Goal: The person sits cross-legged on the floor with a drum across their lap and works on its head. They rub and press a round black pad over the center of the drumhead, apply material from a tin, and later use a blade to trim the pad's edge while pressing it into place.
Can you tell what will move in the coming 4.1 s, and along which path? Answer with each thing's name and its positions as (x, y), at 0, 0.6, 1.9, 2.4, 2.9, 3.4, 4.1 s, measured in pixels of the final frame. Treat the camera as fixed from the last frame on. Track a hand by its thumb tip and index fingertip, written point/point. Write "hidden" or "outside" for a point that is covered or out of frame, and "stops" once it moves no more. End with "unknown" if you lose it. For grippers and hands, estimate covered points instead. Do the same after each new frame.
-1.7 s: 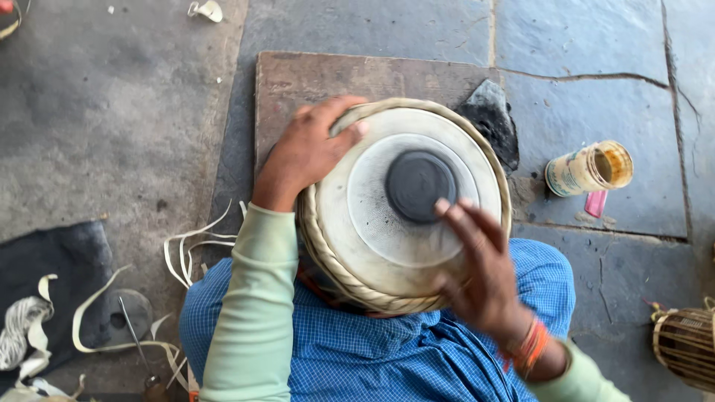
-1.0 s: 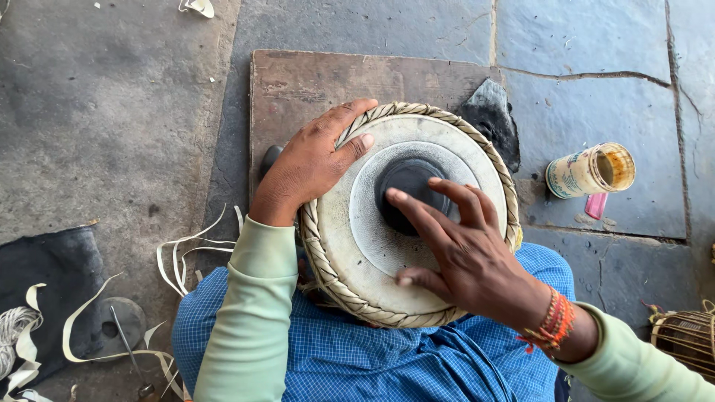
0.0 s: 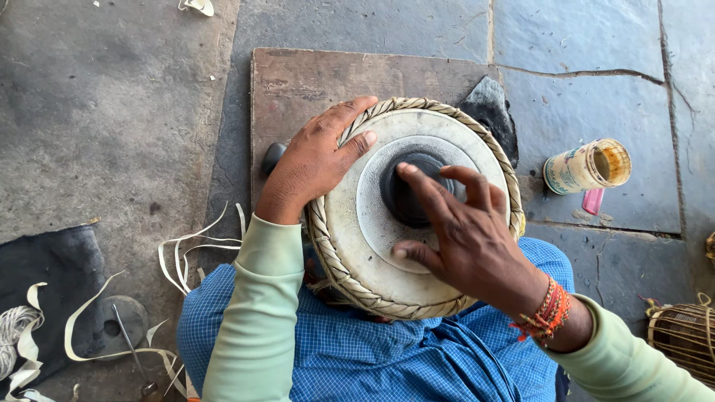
left hand: (373, 136)/(370, 99) (369, 127)/(352, 101) (342, 118)/(342, 103) (272, 84)/(279, 101) (266, 79)/(283, 96) (321, 93)/(309, 97) (368, 123)/(374, 104)
right hand: (399, 265)/(414, 178) (443, 258)/(455, 189) (452, 253)/(470, 197) (469, 225)/(493, 167) (469, 223)/(494, 165) (442, 298)/(446, 217) (398, 297)/(404, 207)

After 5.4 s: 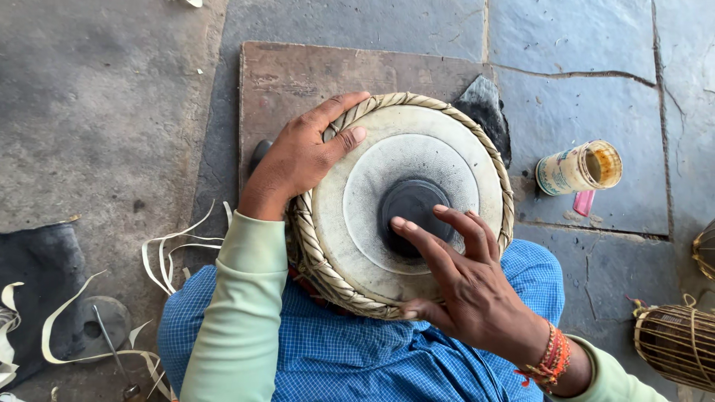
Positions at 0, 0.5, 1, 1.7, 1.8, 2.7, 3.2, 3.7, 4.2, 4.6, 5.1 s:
tabla drum with braided rim and black center: (402, 208) (401, 207) (395, 211) (395, 211) (394, 211) (388, 213) (396, 212) (392, 210) (390, 210) (393, 206) (398, 211)
left hand: (365, 134)/(364, 95) (362, 137)/(361, 94) (344, 141)/(334, 114) (360, 146)/(355, 95) (360, 145)/(355, 94) (356, 154)/(352, 98) (369, 135)/(342, 79) (366, 142)/(355, 88) (364, 146)/(354, 90) (345, 143)/(322, 111) (368, 146)/(357, 96)
right hand: (402, 313)/(407, 220) (395, 288)/(414, 200) (438, 265)/(462, 205) (397, 305)/(408, 211) (391, 303)/(405, 207) (409, 275)/(444, 194) (424, 280)/(438, 194) (394, 278)/(402, 183) (397, 258)/(425, 174) (436, 255)/(464, 189) (405, 290)/(405, 192)

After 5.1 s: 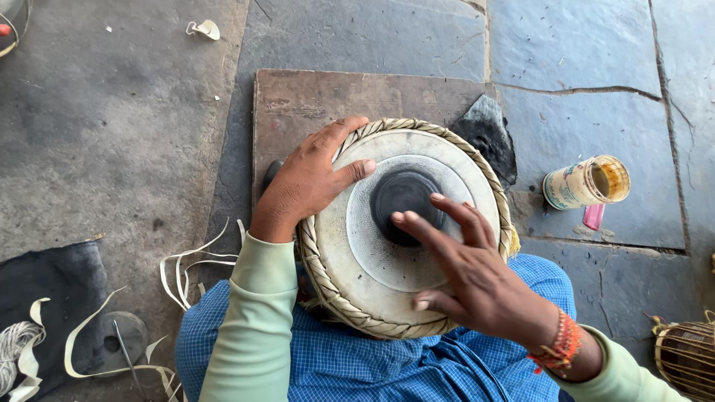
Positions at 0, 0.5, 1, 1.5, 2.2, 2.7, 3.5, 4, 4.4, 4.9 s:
tabla drum with braided rim and black center: (403, 228) (404, 228) (398, 230) (388, 223) (411, 227) stops
thin flexible metal blade: hidden hidden hidden hidden (574, 155) (550, 144) (549, 133) (547, 132) (565, 147) (567, 144)
left hand: (372, 167)/(361, 120) (371, 169)/(361, 120) (367, 172)/(355, 120) (349, 180)/(330, 134) (571, 150)/(568, 147) (552, 152)/(551, 149) (552, 144)/(564, 130) (550, 141)/(558, 132) (550, 151)/(553, 141) (554, 152)/(557, 143)
right hand: (408, 306)/(406, 210) (377, 282)/(388, 189) (432, 246)/(455, 179) (480, 188)/(490, 179) (571, 155)/(551, 153) (605, 156)/(597, 145) (604, 159)/(595, 153) (601, 161)/(593, 150) (601, 155)/(601, 158) (586, 153)/(579, 143)

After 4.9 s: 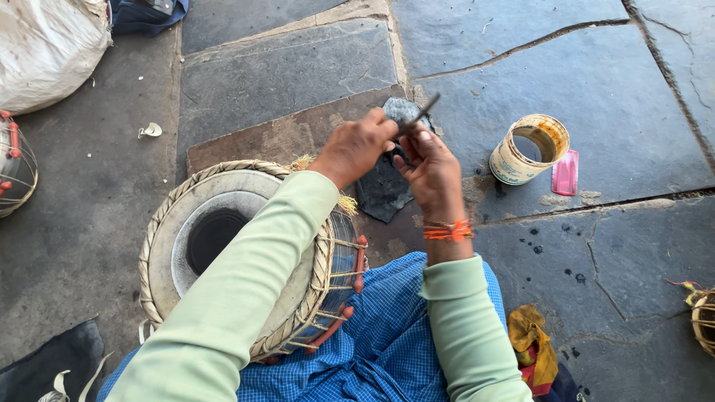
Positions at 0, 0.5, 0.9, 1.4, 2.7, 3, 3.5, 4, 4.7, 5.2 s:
thin flexible metal blade: (400, 132) (402, 144) (387, 107) (42, 219) (174, 353) (164, 247) (168, 235) (157, 240) (162, 247) (146, 229)
black paste-stained cloth: (389, 165) (389, 165) (389, 165) (393, 155) (366, 161) stops
left hand: (389, 144)/(386, 135) (394, 153)/(396, 140) (383, 119)/(374, 108) (64, 204)/(73, 215) (109, 387)/(103, 366) (121, 293)/(115, 265) (111, 282)/(120, 253) (89, 281)/(106, 252) (93, 288)/(107, 262) (101, 336)/(99, 309)
right hand: (424, 134)/(415, 126) (432, 131)/(424, 129) (407, 140)/(408, 139) (415, 121)/(429, 112) (239, 298)/(224, 292) (225, 271)/(219, 257) (235, 273)/(223, 246) (224, 281)/(214, 255) (237, 279)/(227, 255) (380, 162)/(380, 154)

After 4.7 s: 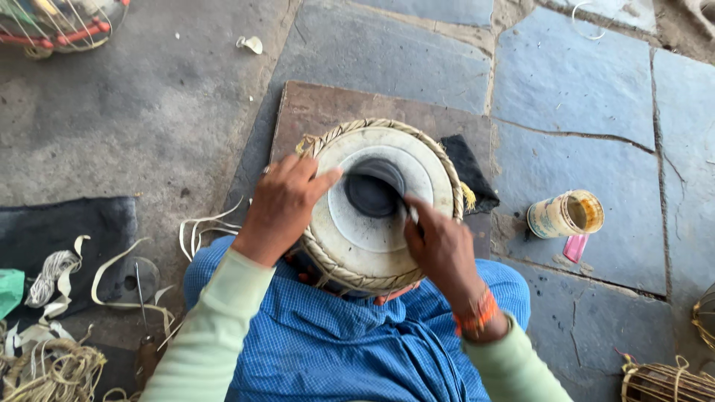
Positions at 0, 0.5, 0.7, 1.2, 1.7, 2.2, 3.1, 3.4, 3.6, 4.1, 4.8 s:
thin flexible metal blade: (378, 179) (428, 168) (497, 163) (521, 140) (561, 138) (536, 160) (539, 130) (544, 131) (549, 128) (558, 150) (515, 168)
black paste-stained cloth: (468, 174) (468, 174) (475, 177) (477, 174) (493, 169) (493, 169) (493, 169) (480, 171) (482, 173) (470, 176) (470, 176)
left hand: (317, 187)/(338, 172) (366, 230)/(369, 210) (432, 224)/(434, 205) (476, 203)/(476, 188) (519, 190)/(520, 180) (499, 200)/(501, 187) (495, 183)/(497, 169) (498, 184)/(499, 169) (503, 180)/(505, 164) (518, 190)/(511, 176) (316, 170)/(310, 154)
right hand: (416, 227)/(413, 206) (502, 183)/(501, 177) (467, 183)/(478, 173) (516, 156)/(529, 154) (521, 177)/(517, 175) (528, 166)/(528, 164) (497, 162)/(496, 158) (508, 168)/(512, 167) (500, 174)/(497, 166) (507, 173)/(505, 161) (579, 199)/(585, 203)

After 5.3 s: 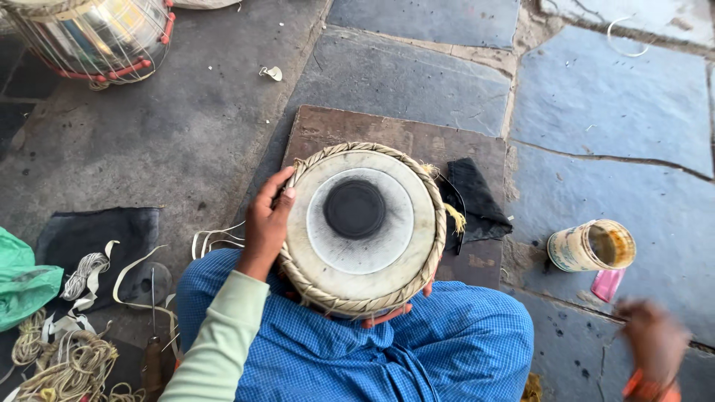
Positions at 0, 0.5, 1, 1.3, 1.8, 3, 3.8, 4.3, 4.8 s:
yellow and red rag: (532, 389) outside (545, 397) stops
left hand: (293, 190)/(290, 170) (289, 200)/(285, 180) (292, 195)/(278, 174) (332, 167)/(335, 138) (329, 163)/(335, 140) (326, 181)/(325, 145) (260, 144)/(254, 147) (334, 177)/(335, 144) (331, 180)/(330, 149)
right hand: (612, 304)/(617, 304) (534, 395)/outside (520, 373)/(548, 334) (401, 319)/(433, 252) (306, 271)/(332, 204) (323, 289)/(342, 225) (345, 263)/(366, 214) (312, 293)/(339, 228) (308, 294)/(332, 230)

